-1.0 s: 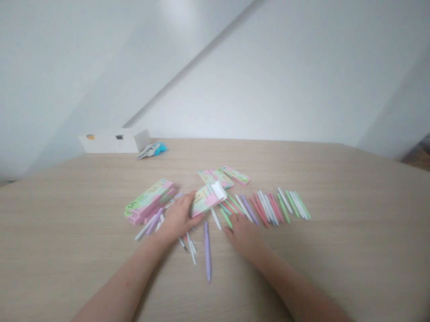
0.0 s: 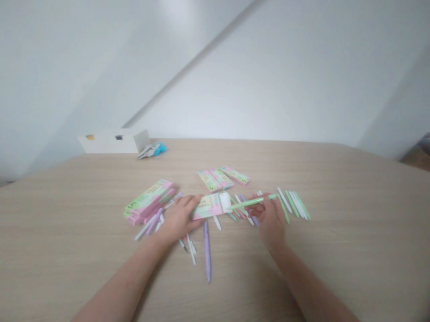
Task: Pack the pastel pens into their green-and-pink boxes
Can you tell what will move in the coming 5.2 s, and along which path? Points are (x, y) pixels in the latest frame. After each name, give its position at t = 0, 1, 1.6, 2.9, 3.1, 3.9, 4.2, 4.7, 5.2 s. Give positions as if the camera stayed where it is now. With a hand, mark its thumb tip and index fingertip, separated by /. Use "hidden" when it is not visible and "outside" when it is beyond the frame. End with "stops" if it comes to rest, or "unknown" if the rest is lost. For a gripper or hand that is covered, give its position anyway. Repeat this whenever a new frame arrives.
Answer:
pastel green pen: (253, 202) (231, 208) (229, 208) hidden hidden hidden hidden hidden hidden
right hand: (264, 196)/(260, 198) (242, 208)/(236, 203) (236, 212)/(235, 209) (243, 211)/(233, 207) (247, 209)/(239, 206) (237, 215)/(237, 214) (238, 223)/(238, 220) (236, 217)/(234, 220) (239, 221)/(241, 224)

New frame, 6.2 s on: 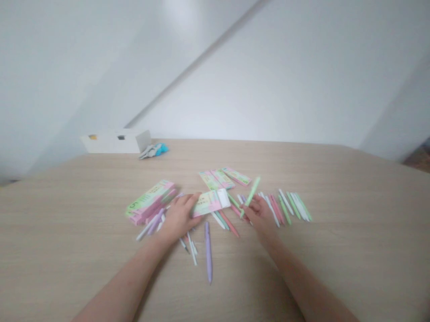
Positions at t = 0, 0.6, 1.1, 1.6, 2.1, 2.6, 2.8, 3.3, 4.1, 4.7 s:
open green-and-pink pen box: (210, 202) (213, 211) (213, 212) (214, 212) (214, 212) (214, 213) (214, 213) (214, 211) (211, 202) (211, 202)
pastel green pen: (250, 197) (251, 208) (245, 208) (243, 206) (234, 208) (231, 210) (229, 210) hidden hidden hidden
pastel green pen: (234, 200) (234, 200) (234, 200) (234, 200) (234, 200) (234, 200) (234, 200) (234, 200) (234, 200) (235, 214)
left hand: (199, 215)/(201, 195) (202, 220)/(208, 200) (203, 221)/(210, 201) (204, 220)/(210, 201) (202, 221)/(210, 202) (203, 221)/(210, 201) (203, 221)/(211, 202) (202, 221)/(209, 201) (198, 214)/(201, 194) (198, 213)/(201, 194)
right hand: (243, 206)/(248, 200) (241, 210)/(237, 206) (241, 208)/(236, 207) (249, 205)/(243, 207) (241, 208)/(239, 206) (236, 212)/(234, 210) (235, 215)/(231, 213) (235, 218)/(228, 213) (239, 212)/(234, 210) (243, 218)/(242, 219)

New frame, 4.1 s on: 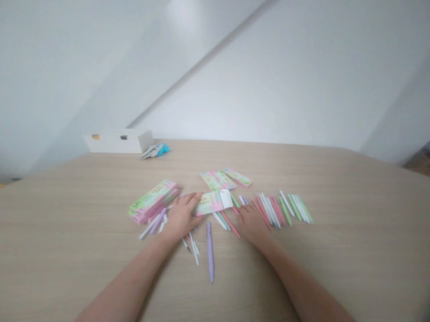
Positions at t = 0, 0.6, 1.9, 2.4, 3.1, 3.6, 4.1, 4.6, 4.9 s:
open green-and-pink pen box: (212, 202) (212, 202) (215, 211) (216, 213) (216, 213) (216, 212) (216, 213) stops
pastel green pen: (236, 202) (238, 214) (257, 206) (252, 205) (240, 206) (241, 207) (241, 210) stops
left hand: (199, 214)/(202, 195) (200, 214)/(203, 194) (205, 220)/(211, 202) (206, 222)/(212, 202) stops
right hand: (240, 213)/(235, 210) (244, 219)/(243, 220) (245, 208)/(243, 206) (253, 206)/(245, 205) (244, 207)/(240, 205) (242, 209)/(243, 208) (243, 215)/(242, 212) (242, 215)/(234, 208) (239, 216)/(236, 214)

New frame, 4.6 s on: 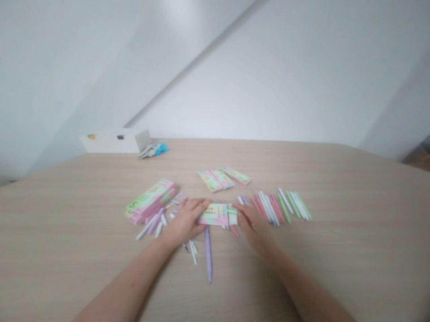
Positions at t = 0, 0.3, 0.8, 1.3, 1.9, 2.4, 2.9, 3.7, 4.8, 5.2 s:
pastel green pen: (285, 209) (285, 209) (285, 209) (282, 205) (279, 202) (278, 200) (258, 201) (255, 204) (248, 208) (247, 212)
right hand: (240, 214)/(232, 207) (237, 215)/(235, 213) (235, 220)/(226, 215) (273, 198)/(269, 199) (286, 211)/(284, 211) (277, 206)/(278, 209) (249, 204)/(258, 196) (250, 204)/(252, 199) (241, 210)/(239, 206) (239, 211)/(239, 211)

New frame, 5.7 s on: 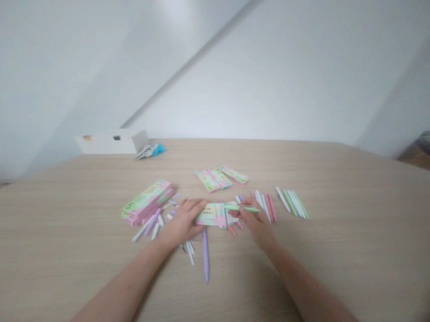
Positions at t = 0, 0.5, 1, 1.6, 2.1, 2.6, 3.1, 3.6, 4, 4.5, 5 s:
pastel green pen: (242, 208) (238, 210) (238, 208) (233, 209) (233, 209) (231, 209) (230, 209) hidden hidden hidden hidden
right hand: (240, 206)/(239, 207) (234, 211)/(234, 209) (238, 208)/(232, 206) (241, 207)/(237, 207) (236, 211)/(233, 209) (237, 210)/(236, 211) (233, 211)/(234, 212) (237, 213)/(231, 211) (235, 217)/(226, 211) (237, 223)/(229, 204) (233, 218)/(227, 208)

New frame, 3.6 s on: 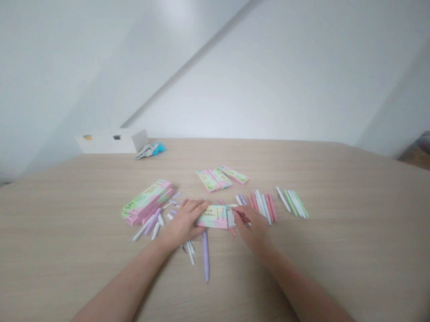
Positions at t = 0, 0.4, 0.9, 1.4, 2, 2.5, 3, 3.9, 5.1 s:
right hand: (237, 213)/(231, 210) (235, 217)/(226, 211) (237, 223)/(230, 204) (233, 218)/(227, 208) (244, 208)/(240, 200) (234, 212)/(229, 226) (230, 216)/(224, 217) (231, 216)/(224, 207) (233, 216)/(230, 202)

